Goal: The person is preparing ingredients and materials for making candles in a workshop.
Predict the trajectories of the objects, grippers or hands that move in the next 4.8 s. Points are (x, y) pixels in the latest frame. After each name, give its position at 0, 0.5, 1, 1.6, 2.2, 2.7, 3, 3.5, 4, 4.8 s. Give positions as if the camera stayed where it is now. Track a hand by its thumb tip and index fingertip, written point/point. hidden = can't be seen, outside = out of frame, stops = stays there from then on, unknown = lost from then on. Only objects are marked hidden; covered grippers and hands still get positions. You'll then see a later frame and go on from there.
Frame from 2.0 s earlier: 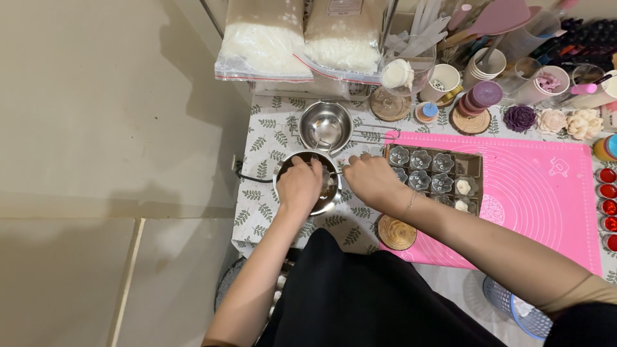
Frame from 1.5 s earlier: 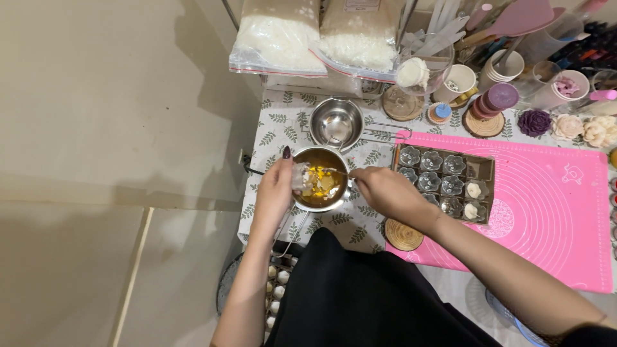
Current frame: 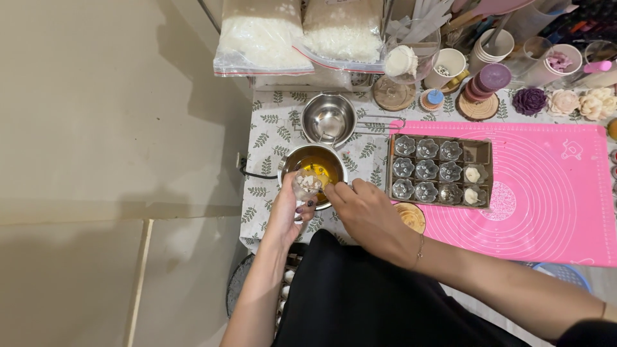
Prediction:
clear flower-shaped glass candle cup: (307, 185) (305, 189) (306, 192) (302, 188) (304, 189) (306, 189) (304, 186) (295, 191) (302, 192) (290, 187)
small metal spoon with cream handle: (324, 191) (323, 193) (324, 197) (326, 184) (323, 196) (322, 193) (321, 191) (333, 185) (321, 201) (337, 188)
left hand: (294, 171)/(313, 183) (293, 177)/(310, 188) (292, 178)/(308, 192) (287, 180)/(305, 190) (288, 183)/(300, 194) (294, 185)/(307, 193) (291, 184)/(305, 188) (276, 191)/(297, 186) (288, 189)/(299, 183) (273, 183)/(285, 174)
right hand: (347, 207)/(330, 186) (346, 215)/(329, 188) (342, 211)/(334, 199) (344, 200)/(335, 187) (337, 203)/(331, 197) (335, 206)/(333, 201) (334, 213)/(332, 205) (347, 195)/(343, 187) (333, 216)/(332, 210) (351, 201)/(349, 192)

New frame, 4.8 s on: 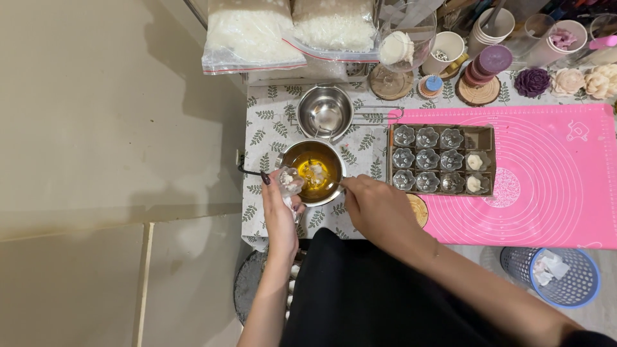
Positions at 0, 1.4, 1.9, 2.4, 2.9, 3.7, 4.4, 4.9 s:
clear flower-shaped glass candle cup: (288, 181) (295, 194) (299, 194) (296, 195) (308, 196) (299, 202) (306, 189) (307, 188)
small metal spoon with cream handle: (335, 181) (334, 191) (318, 199) (328, 191) (326, 198) (340, 178) (321, 198) (322, 198)
white paper tissue: (290, 204) (293, 215) (296, 218) (298, 222) (304, 224) (289, 222) (304, 212) (307, 210)
left hand: (270, 179)/(282, 169) (272, 187)/(296, 186) (277, 187)/(298, 186) (275, 186)/(300, 190) (294, 183)/(312, 192) (284, 191)/(302, 185) (285, 187)/(300, 174) (288, 188)/(299, 174)
right hand: (350, 193)/(348, 185) (349, 194)/(343, 189) (337, 213)/(329, 202) (346, 205)/(341, 189) (347, 214)/(341, 205) (361, 189)/(355, 180) (334, 215)/(331, 200) (340, 218)/(335, 209)

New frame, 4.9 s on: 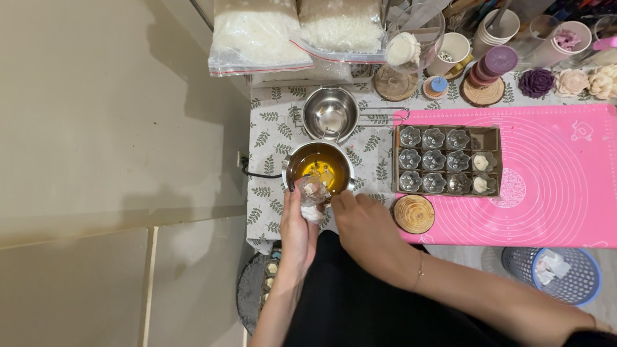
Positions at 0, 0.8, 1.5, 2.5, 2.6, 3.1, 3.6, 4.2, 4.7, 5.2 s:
clear flower-shaped glass candle cup: (311, 190) (306, 191) (311, 195) (303, 193) (300, 193) (308, 191) (314, 192) (305, 200) (298, 208) (312, 204)
small metal spoon with cream handle: (328, 200) (325, 200) (329, 202) (330, 197) (330, 194) (331, 196) (332, 200) (341, 184) (344, 188) (346, 177)
white paper tissue: (312, 212) (313, 213) (313, 216) (307, 213) (304, 214) (313, 212) (315, 216) (311, 225) (294, 238) (306, 235)
left hand: (293, 190)/(303, 176) (287, 193)/(299, 181) (291, 194)/(309, 184) (284, 191)/(301, 178) (282, 190)/(298, 179) (291, 191)/(304, 186) (294, 190)/(313, 182) (287, 198)/(305, 192) (276, 208)/(295, 198) (286, 202)/(310, 181)
right hand: (346, 220)/(341, 210) (343, 220)/(340, 210) (349, 220)/(344, 208) (353, 218)/(346, 203) (355, 214)/(346, 193) (352, 217)/(344, 201) (349, 216)/(344, 207) (358, 197)/(355, 190) (359, 203)/(356, 189) (361, 194)/(354, 178)

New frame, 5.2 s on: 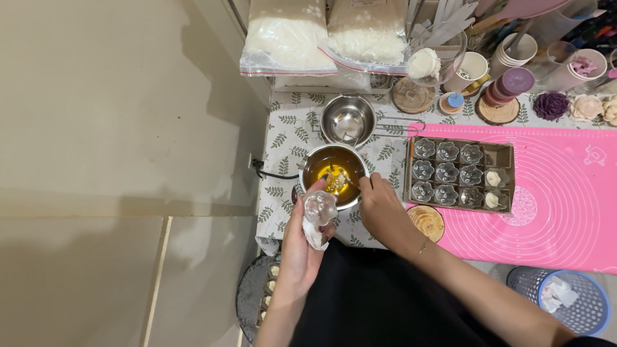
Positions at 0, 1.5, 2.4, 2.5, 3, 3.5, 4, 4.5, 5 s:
clear flower-shaped glass candle cup: (319, 207) (476, 219) (496, 157) stops
clear flower-shaped glass candle cup: (495, 178) (495, 178) (495, 178) (495, 178) (486, 185) (472, 202) (365, 209) (292, 186) (291, 177)
small metal spoon with cream handle: (354, 184) (359, 191) (359, 191) (359, 191) (359, 191) (359, 191) (359, 191) (367, 177) (368, 181)
white paper tissue: (313, 234) (449, 248) (460, 223) (465, 225) hidden hidden hidden (272, 206) (273, 198)
left hand: (297, 199)/(321, 182) (466, 210)/(472, 234) (461, 192)/(463, 191) (464, 194)/(468, 193) (479, 203)/(470, 195) (508, 243)/(477, 186) (385, 221)/(365, 196) (303, 196)/(282, 173) (299, 187)/(293, 165)
right hand: (368, 200)/(362, 184) (491, 234)/(501, 202) (498, 194)/(512, 179) (492, 191)/(510, 182) (484, 191)/(510, 184) (488, 207)/(486, 197) (397, 188)/(395, 194) (372, 177)/(376, 170) (375, 180)/(378, 177)

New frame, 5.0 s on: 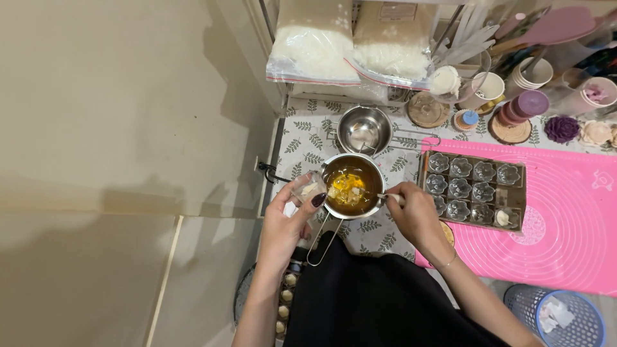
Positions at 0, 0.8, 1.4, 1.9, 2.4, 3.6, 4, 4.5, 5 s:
clear flower-shaped glass candle cup: (308, 188) (301, 192) (301, 194) (301, 199) (340, 211) (451, 190) (464, 174) (474, 178) (442, 159)
white paper tissue: (290, 208) (281, 215) (283, 214) (288, 221) (334, 237) (466, 239) (503, 241) (524, 238) (504, 235)
left hand: (319, 199)/(311, 176) (310, 208)/(300, 180) (310, 206)/(301, 180) (316, 209)/(307, 188) (361, 225)/(346, 201) (479, 209)/(455, 180) (511, 194)/(471, 168) (522, 202)/(483, 168) (489, 172)/(448, 147)
right hand: (389, 196)/(392, 193) (389, 199)/(397, 197) (403, 195)/(398, 199) (371, 213)/(361, 213) (370, 216)/(361, 206) (463, 246)/(459, 235) (511, 235)/(503, 232) (524, 226)/(520, 212) (500, 255)/(502, 219)

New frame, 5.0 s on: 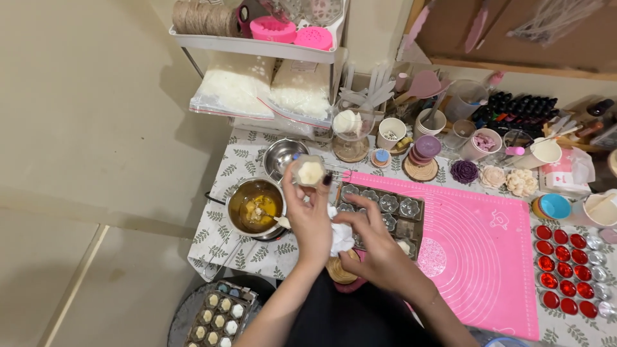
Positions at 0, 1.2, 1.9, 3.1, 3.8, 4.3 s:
clear flower-shaped glass candle cup: (308, 173) (273, 139) (269, 152) (315, 187) (347, 196) (333, 205)
white paper tissue: (339, 234) (304, 191) (314, 182) (352, 186) (325, 199) (328, 189)
left hand: (326, 180)/(299, 160) (288, 149)/(262, 127) (282, 163)/(261, 142) (325, 211)/(313, 168) (338, 210)/(289, 158) (317, 206)/(321, 191)
right hand: (343, 254)/(336, 220) (315, 192)/(312, 181) (332, 175)/(324, 166) (380, 172)/(340, 160) (365, 175)/(331, 181) (345, 189)/(336, 177)

